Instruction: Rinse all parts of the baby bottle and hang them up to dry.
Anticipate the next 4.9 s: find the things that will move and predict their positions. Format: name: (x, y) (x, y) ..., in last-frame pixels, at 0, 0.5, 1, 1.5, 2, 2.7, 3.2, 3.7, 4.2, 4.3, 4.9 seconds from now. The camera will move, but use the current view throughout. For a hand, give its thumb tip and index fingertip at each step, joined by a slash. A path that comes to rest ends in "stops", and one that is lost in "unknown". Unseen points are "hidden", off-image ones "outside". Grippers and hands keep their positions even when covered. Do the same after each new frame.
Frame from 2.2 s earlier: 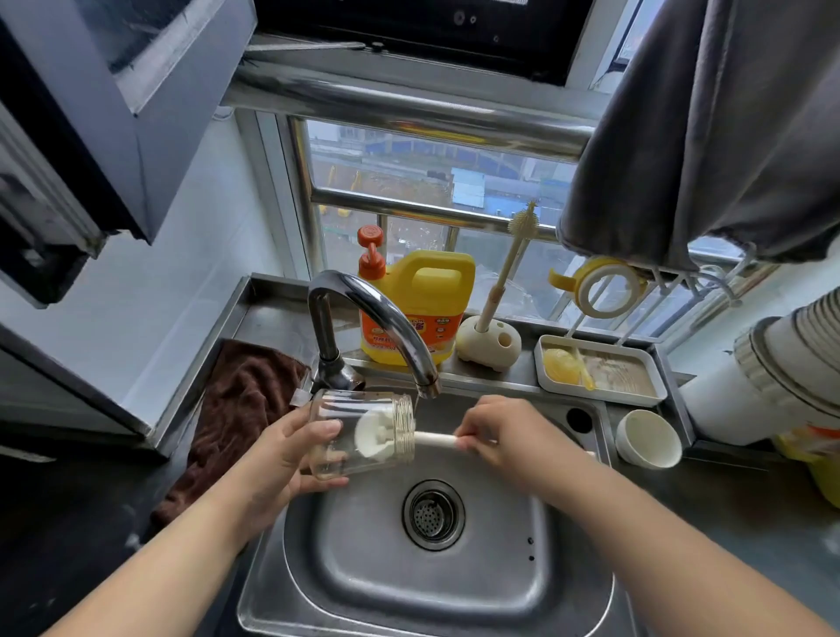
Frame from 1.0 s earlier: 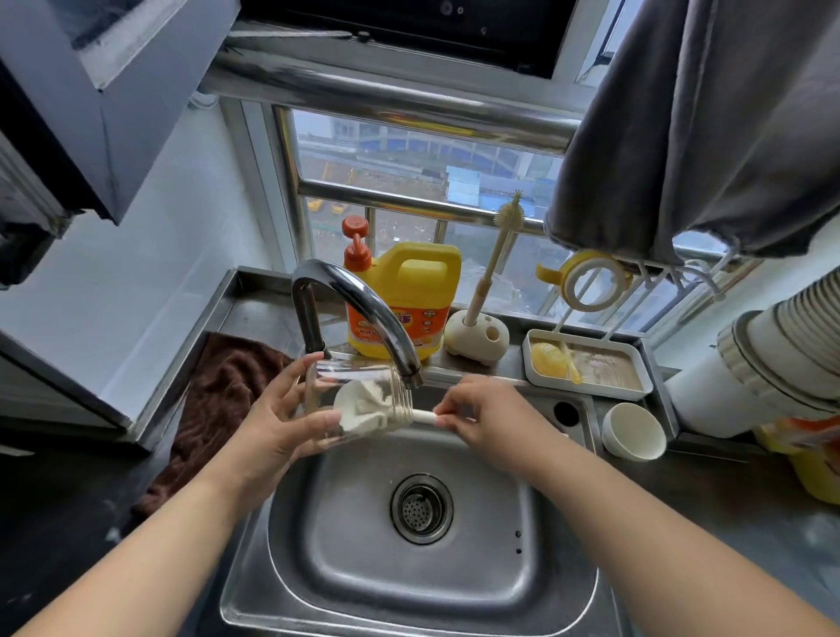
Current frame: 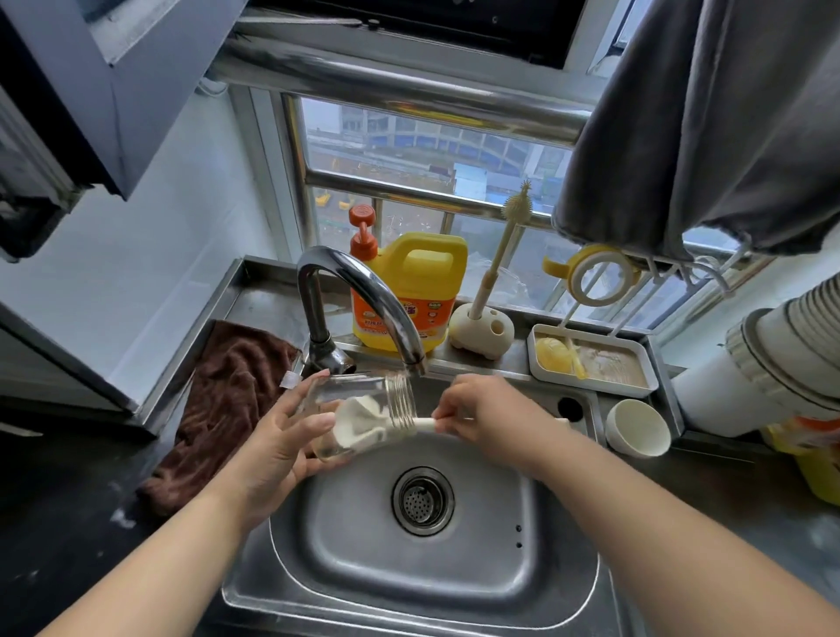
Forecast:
clear glass baby bottle: (361, 414) (361, 409) (357, 426) (401, 407) (402, 392) (377, 456) (385, 457) (374, 425) (409, 419) (413, 416) (389, 402)
white long-handled bottle brush: (437, 424) (450, 398) (513, 426) (561, 463) (558, 455) (450, 464) (449, 444) (483, 413) (544, 409) (537, 410) (467, 386)
left hand: (334, 436)/(340, 373) (342, 430)/(338, 376) (371, 454)/(334, 372) (427, 439)/(388, 345) (414, 408)/(374, 347) (380, 494)/(348, 441) (384, 508)/(379, 435) (391, 460)/(374, 390) (425, 456)/(413, 386) (429, 464)/(415, 390) (402, 445)/(394, 377)
right hand: (433, 418)/(433, 415) (442, 394)/(441, 395) (512, 421)/(513, 425) (565, 465)/(563, 468) (562, 458)/(562, 468) (414, 463)/(418, 476) (416, 451)/(419, 455) (469, 407)/(457, 413) (534, 409)/(520, 406) (524, 405)/(510, 404) (474, 387)/(458, 388)

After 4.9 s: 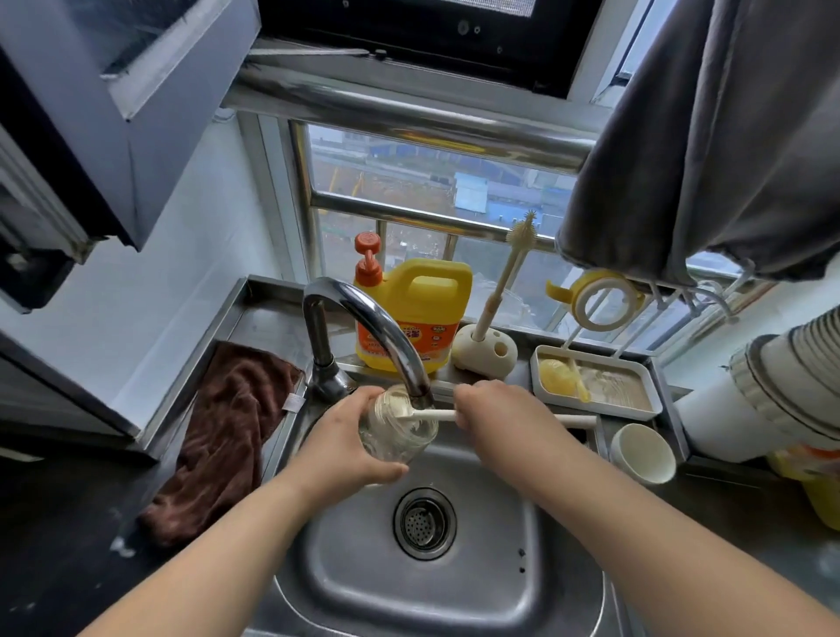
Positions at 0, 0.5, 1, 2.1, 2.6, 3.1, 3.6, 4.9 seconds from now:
clear glass baby bottle: (394, 431) (389, 435) (410, 431) (403, 447) (394, 438) (401, 434) stops
white long-handled bottle brush: (472, 416) (468, 413) (468, 422) (454, 454) (481, 431) (478, 424) (477, 441) (464, 446)
left hand: (407, 475)/(399, 405) (401, 479)/(395, 413) (416, 469)/(402, 387) (421, 486)/(393, 393) (405, 477)/(400, 406) (417, 475)/(409, 413) (413, 475)/(392, 398) (417, 466)/(392, 383)
right hand: (479, 417)/(464, 419) (471, 410)/(453, 410) (467, 417)/(460, 421) (436, 445)/(443, 457) (475, 425)/(465, 427) (475, 424)/(461, 421) (466, 432)/(462, 429) (440, 436)/(449, 440)

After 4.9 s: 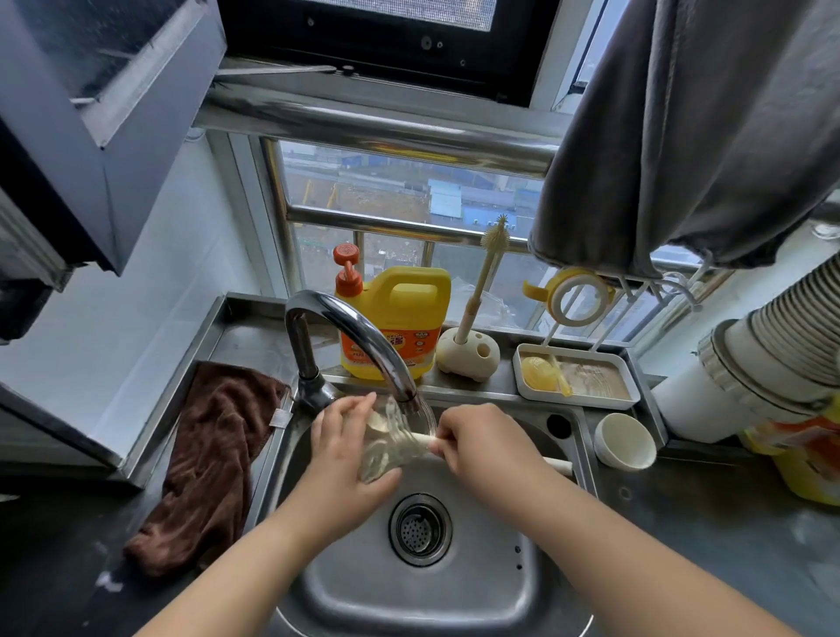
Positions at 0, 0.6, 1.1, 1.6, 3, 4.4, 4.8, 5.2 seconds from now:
white long-handled bottle brush: (453, 447) (472, 457) (463, 451) (467, 449) (470, 432) (463, 450) (455, 456) (469, 459)
left hand: (409, 470)/(379, 389) (402, 482)/(384, 403) (417, 487)/(394, 410) (411, 487)/(388, 412) (406, 484)/(381, 417) (412, 485)/(387, 413) (411, 477)/(369, 395) (398, 488)/(381, 404)
right hand: (429, 438)/(438, 442) (452, 451)/(459, 455) (453, 445)/(449, 440) (455, 449)/(453, 442) (457, 419)/(452, 420) (452, 439)/(452, 436) (432, 445)/(435, 448) (458, 444)/(453, 445)

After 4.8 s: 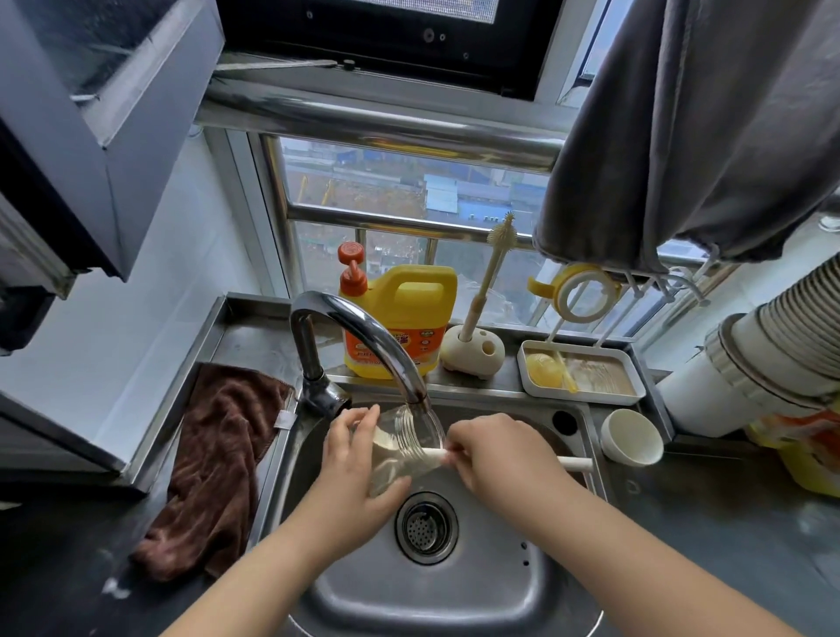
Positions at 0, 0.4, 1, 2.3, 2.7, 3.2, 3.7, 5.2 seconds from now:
clear glass baby bottle: (400, 449) (394, 447) (398, 450) (387, 497) (383, 469) (385, 474) (358, 452) (386, 462)
white long-handled bottle brush: (466, 457) (480, 460) (488, 449) (465, 500) (471, 486) (495, 495) (529, 504) (516, 494)
left hand: (422, 478)/(377, 396) (408, 490)/(389, 405) (413, 488)/(389, 407) (412, 539)/(394, 449) (373, 507)/(364, 443) (375, 486)/(359, 426) (391, 495)/(355, 392) (379, 490)/(354, 450)
right hand: (442, 447)/(445, 449) (469, 445)/(464, 446) (472, 439)/(472, 438) (453, 497)/(454, 508) (462, 484)/(458, 496) (485, 492)/(487, 508) (517, 499)/(524, 513) (515, 491)/(510, 508)

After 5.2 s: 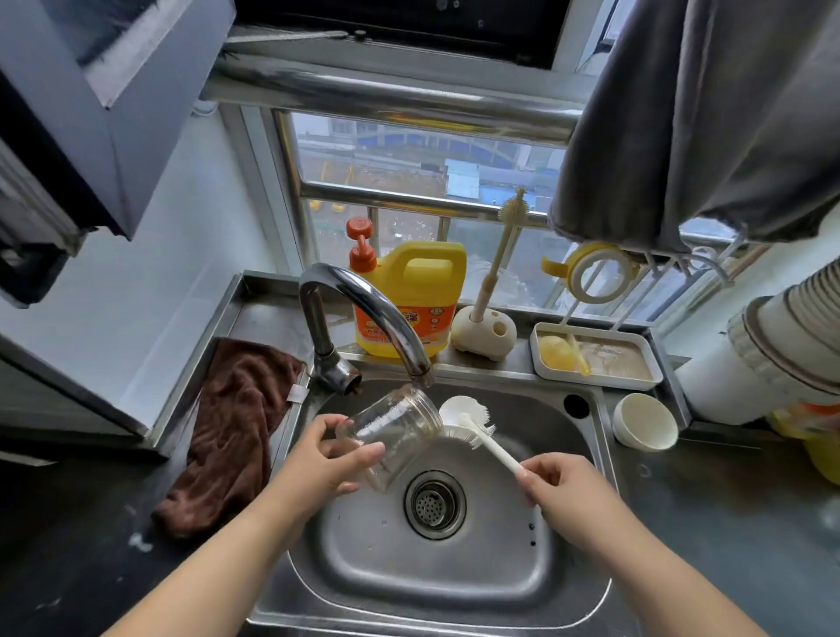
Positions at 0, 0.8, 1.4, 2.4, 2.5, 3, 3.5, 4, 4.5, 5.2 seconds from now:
clear glass baby bottle: (390, 433) (415, 459) (405, 434) (414, 438) (414, 447) (398, 426) (411, 460) (394, 436) (405, 449) (555, 417)
white long-handled bottle brush: (518, 470) (478, 461) (465, 437) (465, 435) (458, 435) (498, 453) (475, 456) (459, 433) (531, 468) (680, 526)
left hand: (381, 459)/(360, 422) (416, 475)/(397, 415) (434, 470)/(403, 394) (429, 466)/(409, 402) (437, 479)/(411, 410) (419, 465)/(386, 394) (430, 501)/(405, 421) (386, 475)/(368, 424) (431, 491)/(393, 390) (593, 441)/(545, 372)
right hand: (518, 467)/(513, 483) (468, 442)/(454, 455) (452, 412)/(438, 419) (451, 414)/(429, 409) (444, 415)/(420, 413) (489, 445)/(472, 448) (439, 453)/(443, 456) (427, 431)/(430, 448) (525, 461)/(519, 482) (682, 524)/(666, 542)

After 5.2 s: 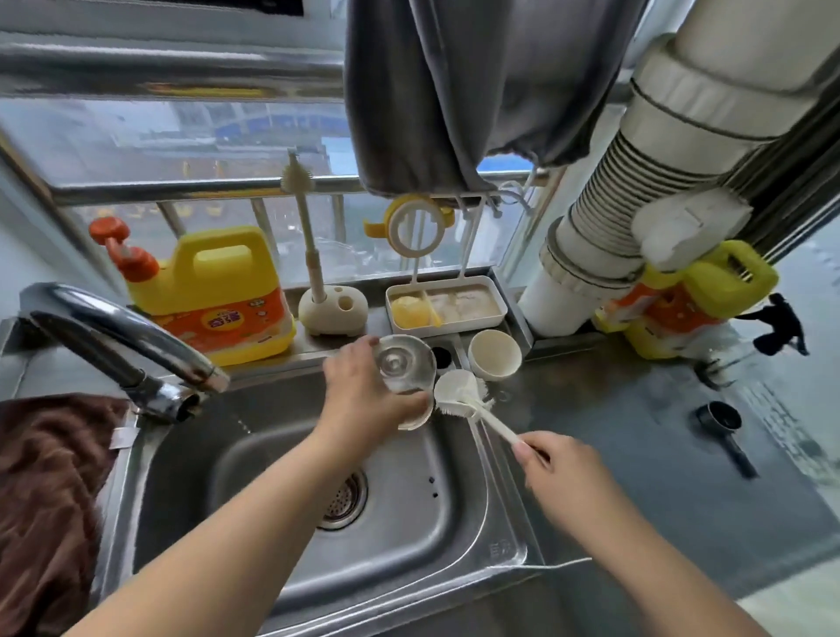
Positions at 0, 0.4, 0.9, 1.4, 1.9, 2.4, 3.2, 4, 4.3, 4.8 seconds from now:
clear glass baby bottle: (404, 376) (465, 291) (470, 280) (465, 287) stops
white long-handled bottle brush: (516, 441) (569, 360) (575, 365) (574, 395) (504, 398) (364, 437) (325, 430) (346, 404) (342, 413) (335, 392)
white bottle cap: (493, 356) (493, 356) (493, 356) (493, 355) (437, 390) (252, 439) (237, 427) (229, 438) (236, 438) (245, 429)
left hand: (430, 390)/(381, 336) (493, 293)/(443, 252) (494, 274)/(459, 249) (500, 387)/(499, 371) (425, 387)/(426, 396) (231, 435)/(243, 445) (219, 426)/(226, 430) (220, 419)/(218, 428) (224, 440)/(217, 432) (236, 474)/(232, 433)
right hand: (515, 439)/(508, 459) (568, 358)/(556, 367) (574, 362)/(565, 371) (576, 392)/(566, 403) (501, 399)/(497, 411) (355, 436)/(327, 430) (295, 431)/(280, 429) (304, 401)/(301, 415) (303, 407)/(298, 423) (292, 385)/(292, 398)

